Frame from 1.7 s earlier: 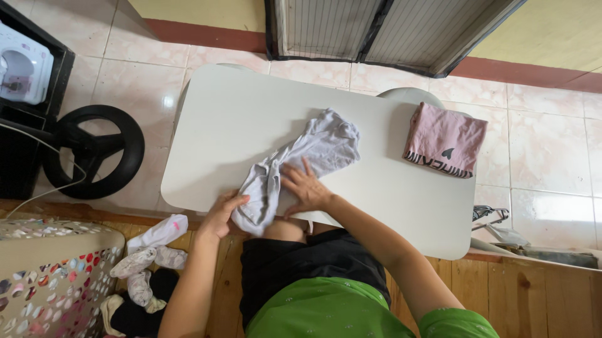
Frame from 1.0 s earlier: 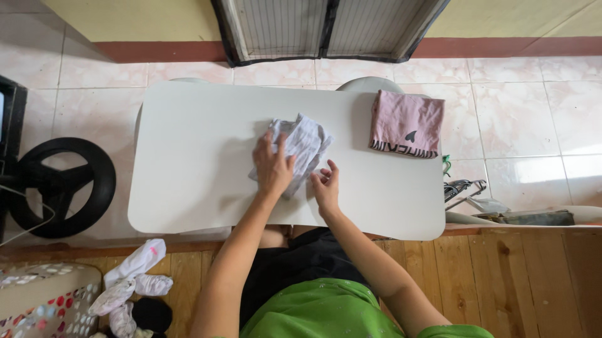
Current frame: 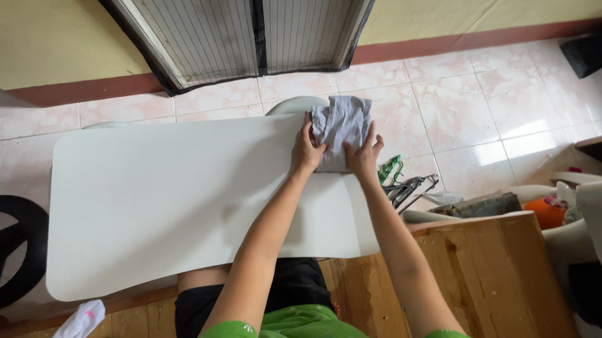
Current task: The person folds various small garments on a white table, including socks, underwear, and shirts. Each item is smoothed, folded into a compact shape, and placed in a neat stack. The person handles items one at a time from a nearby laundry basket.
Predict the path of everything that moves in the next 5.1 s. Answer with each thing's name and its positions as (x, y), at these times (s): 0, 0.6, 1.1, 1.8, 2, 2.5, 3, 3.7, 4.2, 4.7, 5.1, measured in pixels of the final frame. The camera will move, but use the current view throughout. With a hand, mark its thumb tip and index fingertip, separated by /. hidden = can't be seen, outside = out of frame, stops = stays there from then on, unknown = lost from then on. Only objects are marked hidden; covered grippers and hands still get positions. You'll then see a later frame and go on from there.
small pale lilac-grey garment: (340, 131) (329, 153) stops
multicoloured cartoon-print camisole: hidden hidden outside outside outside outside outside (165, 239) (169, 232) (146, 217) (190, 210)
left hand: (327, 143)/(311, 121) (192, 198)/(189, 188) outside outside outside outside outside (124, 257)/(118, 251) (116, 221)/(119, 218) (97, 273)/(90, 273) (146, 231)/(134, 237)
right hand: (347, 145)/(373, 123) (211, 179)/(210, 143) outside outside outside outside outside (228, 220)/(231, 207) (184, 209)/(193, 207) (236, 215)/(229, 212) (230, 216)/(244, 193)

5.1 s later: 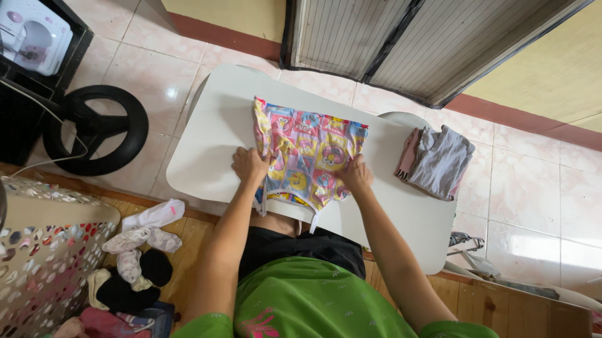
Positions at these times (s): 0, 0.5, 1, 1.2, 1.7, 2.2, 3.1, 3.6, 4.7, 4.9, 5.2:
multicoloured cartoon-print camisole: (307, 155) (305, 145) (380, 171) (418, 174) (449, 152) (443, 180) stops
left hand: (268, 156)/(255, 157) (230, 110)/(233, 112) (382, 160)/(403, 139) (396, 163)/(402, 147) (424, 180)/(432, 174) (364, 181)/(375, 175) outside outside outside unknown
right hand: (333, 175)/(354, 161) (380, 135)/(374, 130) (385, 162)/(395, 145) (426, 169)/(428, 155) (465, 183)/(467, 167) (409, 151)/(431, 137) outside outside outside outside outside

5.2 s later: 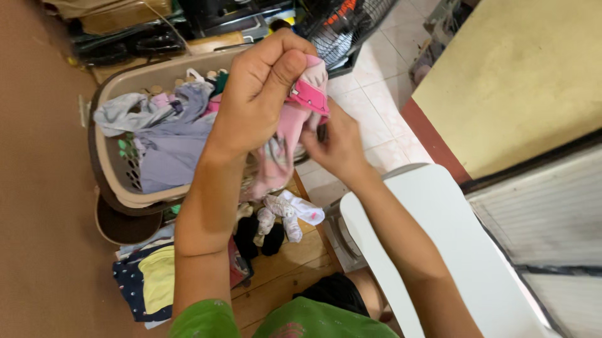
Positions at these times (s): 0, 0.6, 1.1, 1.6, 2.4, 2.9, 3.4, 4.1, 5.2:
pink camisole with bright pink hem: (290, 122) (433, 199) (423, 230) (404, 235) (444, 204) (433, 207) (414, 233) (442, 264) outside
left hand: (305, 52)/(315, 64) (388, 133)/(392, 125) (356, 232)/(359, 227) (373, 198)/(364, 196) (442, 166)/(438, 172) (408, 141)/(407, 147) (359, 207)/(351, 203) (456, 264)/(448, 250) outside
right hand: (303, 127)/(313, 96) (544, 208)/(551, 212) (460, 295)/(461, 293) (447, 256)/(452, 261) (438, 227)/(434, 223) (510, 241)/(504, 242) (449, 286)/(468, 288) (466, 276)/(461, 283) outside

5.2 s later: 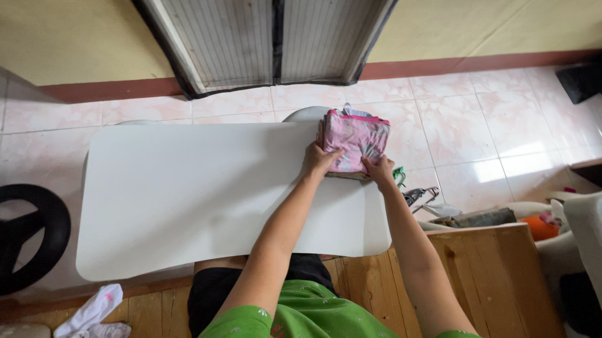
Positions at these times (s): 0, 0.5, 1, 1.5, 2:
multicoloured cartoon-print camisole: (350, 175) (281, 200) hidden hidden hidden
pink camisole with bright pink hem: (357, 142) (275, 170) outside outside outside
left hand: (341, 153)/(325, 147) (259, 189)/(260, 182) outside outside outside
right hand: (362, 155)/(369, 153) (294, 173)/(290, 173) outside outside outside

